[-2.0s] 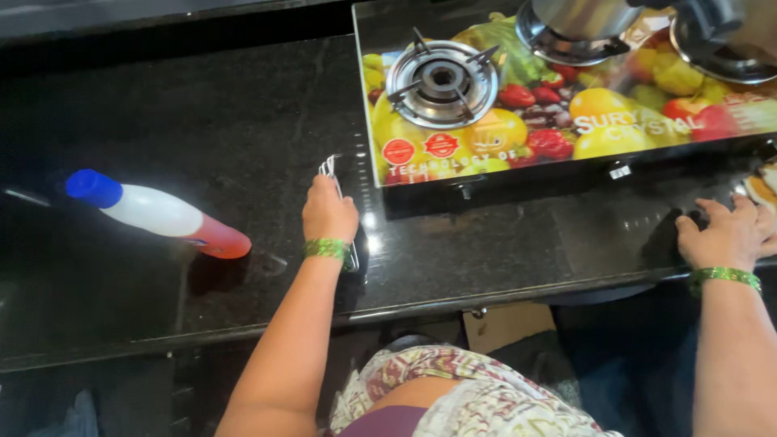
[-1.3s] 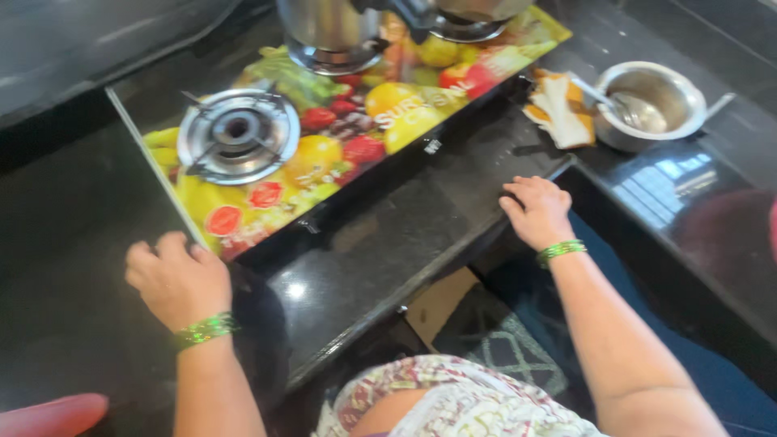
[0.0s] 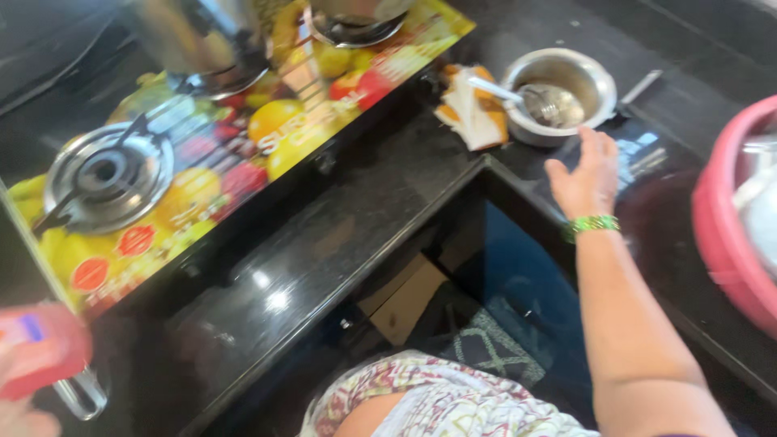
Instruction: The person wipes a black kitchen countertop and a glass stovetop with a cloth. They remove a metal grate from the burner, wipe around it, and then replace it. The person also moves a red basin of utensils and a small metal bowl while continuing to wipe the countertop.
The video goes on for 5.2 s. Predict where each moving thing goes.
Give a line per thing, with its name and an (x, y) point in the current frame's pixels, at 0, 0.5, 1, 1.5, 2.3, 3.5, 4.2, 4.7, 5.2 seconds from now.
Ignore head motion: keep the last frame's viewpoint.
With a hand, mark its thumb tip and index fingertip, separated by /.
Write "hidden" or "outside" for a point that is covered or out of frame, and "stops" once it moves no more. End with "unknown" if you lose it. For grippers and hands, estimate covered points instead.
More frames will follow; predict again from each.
white and red bottle with blue cap: (36, 347) (342, 167) (391, 151) (354, 127) stops
red basin of steel utensils: (743, 212) (743, 212) (743, 212) (743, 212) outside outside outside outside outside
left hand: (66, 323)/outside (376, 200)/(360, 163) (414, 175)/(399, 144) (592, 207)/(591, 180) (668, 205)/(664, 188) outside unknown
right hand: (549, 165)/(579, 129) (542, 164)/(580, 133) (615, 195)/(631, 169) outside outside (142, 436)/(95, 411) outside outside outside

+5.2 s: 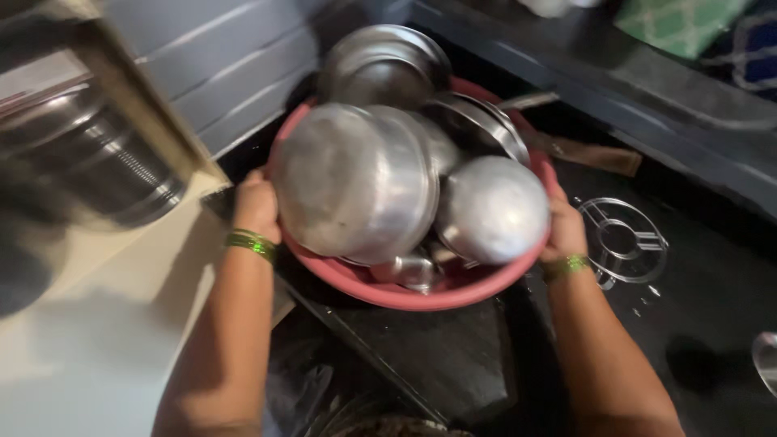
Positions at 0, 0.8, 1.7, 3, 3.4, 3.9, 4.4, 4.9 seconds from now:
red basin of steel utensils: (407, 188) (348, 111) (324, 93) hidden hidden hidden hidden hidden
small steel cup: (766, 362) (766, 362) (766, 362) (646, 147) outside outside outside outside
left hand: (279, 178)/(287, 162) (267, 99)/(270, 98) (463, 133)/(468, 114) (605, 170)/(608, 162) (775, 288)/outside outside outside outside
right hand: (537, 199)/(538, 160) (508, 146)/(530, 139) (504, 232)/(520, 222) (663, 269)/(703, 274) outside outside outside outside

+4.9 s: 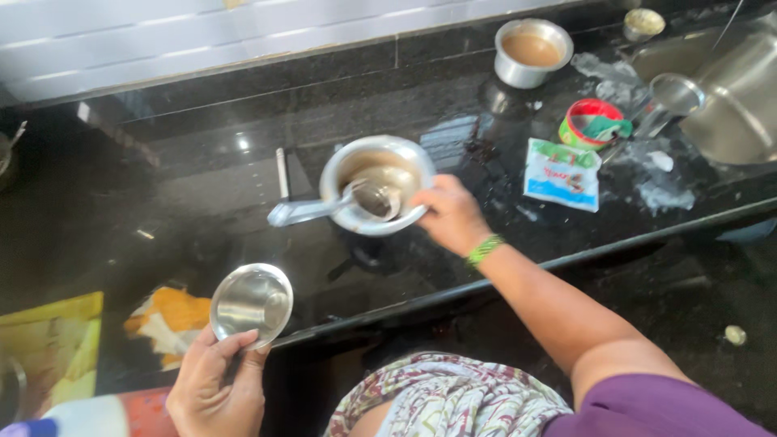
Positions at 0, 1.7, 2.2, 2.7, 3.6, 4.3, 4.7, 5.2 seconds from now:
small steel cup: (253, 307) (384, 224) stops
orange and white cloth: (170, 323) (170, 323) (196, 321) (193, 323) (262, 275) (244, 262) stops
steel gas lighter: (283, 177) (283, 177) (300, 172) (257, 200) (264, 251) (181, 211) outside outside
left hand: (264, 338)/(249, 333) (365, 250)/(360, 220) (243, 318)/(190, 346) (211, 276)/(204, 272) (235, 223)/(210, 226) (229, 216)/(257, 209) outside outside

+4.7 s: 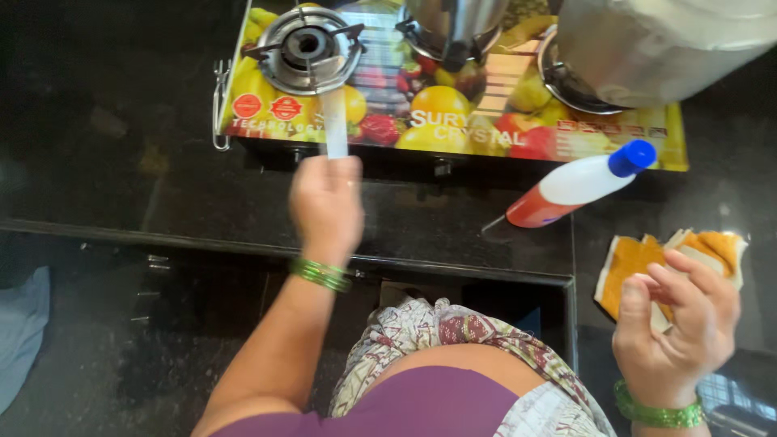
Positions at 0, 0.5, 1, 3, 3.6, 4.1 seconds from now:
white and red bottle with blue cap: (573, 186) (573, 186) (558, 167) hidden hidden hidden
orange and white cloth: (662, 273) (662, 273) (662, 273) (662, 273) (662, 273) (685, 282)
steel gas lighter: (335, 127) (230, 160) hidden hidden (225, 189) (225, 189)
left hand: (354, 163)/(345, 173) (250, 170)/(225, 172) (548, 212)/(520, 152) outside (775, 370)/outside (730, 224)/(729, 194)
right hand: (637, 283)/(656, 276) (565, 267)/(573, 253) (710, 397)/(729, 390) outside (743, 325)/(770, 315) (691, 265)/(707, 240)

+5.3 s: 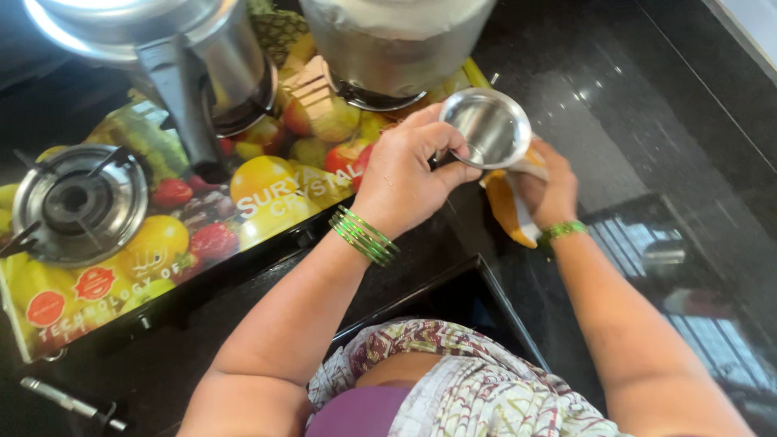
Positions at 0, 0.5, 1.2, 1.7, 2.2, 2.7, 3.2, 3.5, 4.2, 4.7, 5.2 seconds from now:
small steel cup: (484, 129) (449, 123) (411, 151) (416, 161) (422, 176) (443, 178) (401, 196) (394, 209) (374, 217) (363, 215) (361, 219)
orange and white cloth: (512, 198) (506, 197) (261, 272) (460, 216) (388, 259) (498, 175) (509, 173) (492, 175) (358, 121) (364, 131) (443, 138)
left hand: (477, 171)/(460, 154) (442, 170)/(421, 152) (405, 197)/(386, 180) (411, 206)/(392, 189) (417, 217)/(399, 203) (437, 220)/(422, 202) (399, 235)/(386, 220) (395, 247)/(381, 233) (375, 260)/(358, 243) (366, 258)/(348, 242) (366, 261)/(347, 246)
right hand: (522, 170)/(528, 142) (502, 194)/(501, 161) (297, 315)/(282, 291) (455, 228)/(446, 200) (373, 258)/(362, 221) (473, 198)/(475, 161) (503, 189)/(503, 158) (480, 175)/(472, 156) (367, 180)/(343, 140) (381, 184)/(365, 138) (455, 163)/(437, 126)

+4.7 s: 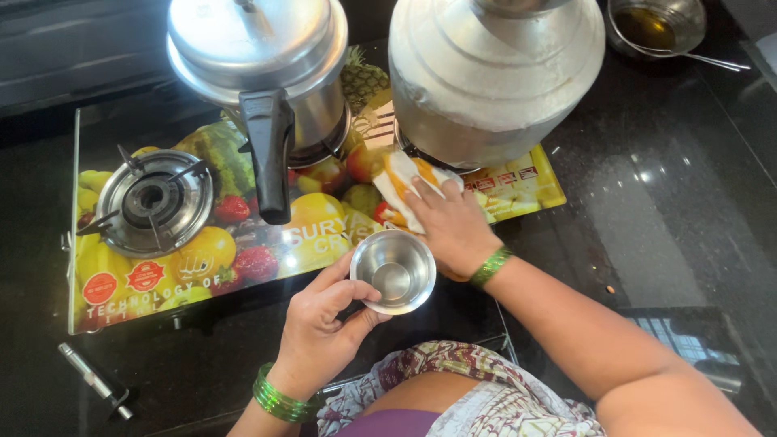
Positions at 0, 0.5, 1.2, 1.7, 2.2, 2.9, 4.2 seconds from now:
small steel cup: (392, 272) (390, 275) (326, 320) (273, 334) (288, 324) (276, 332) (251, 332)
orange and white cloth: (410, 192) (483, 209) (374, 243) (351, 235) (309, 222) (374, 228) (380, 216)
left hand: (386, 314)/(372, 295) (385, 318)/(371, 299) (320, 367)/(306, 350) (273, 382)/(258, 362) (288, 373)/(274, 352) (279, 376)/(262, 359) (253, 381)/(236, 366)
right hand: (413, 238)/(408, 192) (489, 232)/(479, 193) (402, 258)/(364, 225) (353, 247)/(335, 204) (314, 247)/(305, 208) (356, 207)/(363, 172) (315, 234)/(306, 208)

